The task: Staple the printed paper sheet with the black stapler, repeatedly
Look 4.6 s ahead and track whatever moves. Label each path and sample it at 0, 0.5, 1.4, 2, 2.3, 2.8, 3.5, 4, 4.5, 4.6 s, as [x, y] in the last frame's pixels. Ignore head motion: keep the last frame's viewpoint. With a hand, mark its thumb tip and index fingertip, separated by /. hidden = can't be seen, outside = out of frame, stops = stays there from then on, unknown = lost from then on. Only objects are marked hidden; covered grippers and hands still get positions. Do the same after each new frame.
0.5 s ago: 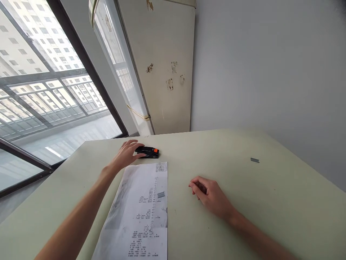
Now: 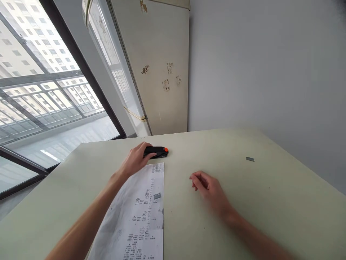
black stapler with orange button: [155, 152] [202, 190] [203, 194] [201, 196] [204, 194] stops
strip of metal staples: [157, 196] [157, 196] [157, 196] [157, 196] [157, 196] [157, 196] [164, 187] [172, 193] [179, 199] [179, 199]
left hand: [155, 153]/[152, 149] [201, 192]/[196, 187] [187, 205]/[188, 196] [188, 203]/[183, 204] [179, 203]/[180, 202] [158, 205]/[160, 193] [162, 186]/[167, 186] [172, 194]/[176, 192] [180, 202]/[181, 199] [179, 202]/[181, 200]
right hand: [193, 176]/[192, 182] [212, 160]/[209, 165] [205, 169]/[202, 174] [197, 207]/[194, 196] [203, 202]/[201, 196] stops

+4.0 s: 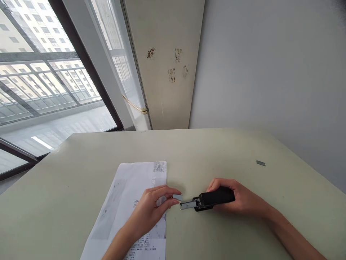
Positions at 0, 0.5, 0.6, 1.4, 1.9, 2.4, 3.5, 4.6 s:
black stapler with orange button: [215, 199] [214, 198] [214, 198] [214, 202] [207, 212] [201, 215] [206, 192] [207, 192]
printed paper sheet: [133, 208] [133, 208] [133, 208] [133, 208] [133, 208] [133, 208] [140, 208] [147, 222]
strip of metal staples: [177, 197] [184, 205] [184, 204] hidden hidden hidden hidden hidden
left hand: [177, 199]/[181, 197] [186, 208]/[187, 205] [185, 208]/[187, 206] [184, 216]/[184, 214] [193, 222]/[186, 216] [189, 221]/[181, 213] [140, 165]/[137, 168] [151, 171]/[149, 174]
right hand: [214, 207]/[211, 200] [213, 208]/[211, 200] [213, 208]/[210, 200] [213, 211]/[210, 203] [205, 226]/[202, 214] [199, 232]/[198, 216] [200, 197]/[199, 191] [201, 197]/[199, 190]

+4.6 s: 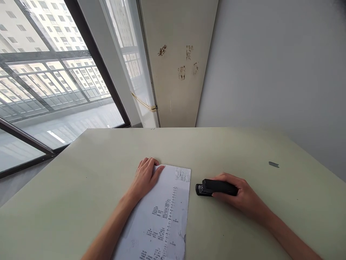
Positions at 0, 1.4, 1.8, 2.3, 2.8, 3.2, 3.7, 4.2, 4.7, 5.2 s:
printed paper sheet: [158, 212] [170, 224] [174, 224] [177, 224] [178, 225] [178, 225] [177, 227] [177, 228] [177, 231] [176, 234]
left hand: [163, 166]/[160, 169] [172, 173]/[171, 174] [172, 175]/[169, 175] [172, 177]/[168, 180] [172, 177]/[168, 181] [172, 177]/[169, 181] [171, 177]/[169, 181] [171, 178]/[169, 182] [172, 179]/[169, 184] [172, 180]/[169, 185]

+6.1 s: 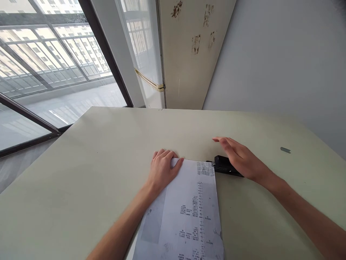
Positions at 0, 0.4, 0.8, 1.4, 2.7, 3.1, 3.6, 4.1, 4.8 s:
printed paper sheet: [184, 209] [184, 210] [185, 210] [184, 211] [184, 210] [179, 203] [177, 197] [180, 196] [184, 198]
left hand: [182, 159]/[178, 164] [181, 159]/[178, 164] [182, 159]/[178, 164] [182, 159]/[179, 165] [181, 159]/[177, 164] [174, 154]/[173, 159] [172, 152]/[171, 156] [168, 149]/[166, 156] [171, 148]/[168, 156]
right hand: [221, 141]/[211, 141] [207, 141]/[201, 144] [204, 144]/[200, 148] [205, 143]/[201, 146] [202, 144]/[198, 141] [232, 148]/[222, 155] [241, 153]/[228, 161] [241, 154]/[229, 162] [232, 180]/[224, 174]

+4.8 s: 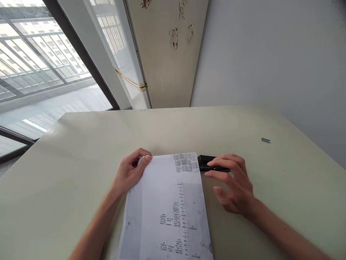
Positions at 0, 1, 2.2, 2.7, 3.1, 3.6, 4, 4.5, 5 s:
black stapler with orange button: [213, 163] [213, 163] hidden [169, 153] [165, 151] [165, 149] [165, 148] [171, 153] [180, 162]
printed paper sheet: [167, 209] [193, 206] [194, 195] [228, 181] [229, 184] [232, 173] [233, 172] [238, 170] [238, 170]
right hand: [215, 183]/[207, 177] [221, 164]/[219, 172] [220, 151]/[222, 165] [241, 139]/[242, 129] [222, 153]/[223, 135] [228, 146]/[232, 131] [218, 152]/[220, 137] [215, 159]/[208, 143] [207, 170]/[195, 158]

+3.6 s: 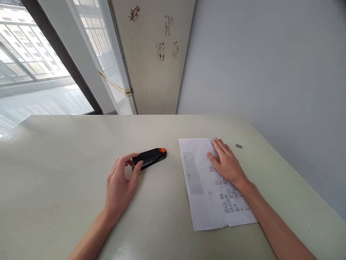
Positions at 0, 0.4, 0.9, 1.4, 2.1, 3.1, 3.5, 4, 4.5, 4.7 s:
black stapler with orange button: [149, 158] [149, 157] [156, 162] [164, 171] [163, 172] [162, 173] [167, 178] [170, 182] [182, 177] [181, 183]
left hand: [140, 162]/[138, 155] [142, 162]/[138, 152] [148, 167]/[147, 160] [157, 176]/[156, 170] [73, 153]/[80, 155] [143, 182]/[144, 177] [149, 185]/[149, 181] [149, 186]/[149, 183] [134, 159]/[148, 159] [144, 166]/[155, 163]
right hand: [209, 153]/[212, 139] [201, 159]/[202, 145] [197, 166]/[191, 151] [190, 177]/[178, 166] [187, 180]/[178, 172] [181, 184]/[177, 166] [178, 184]/[175, 169] [178, 187]/[176, 181] [187, 169]/[178, 172] [184, 173]/[174, 174]

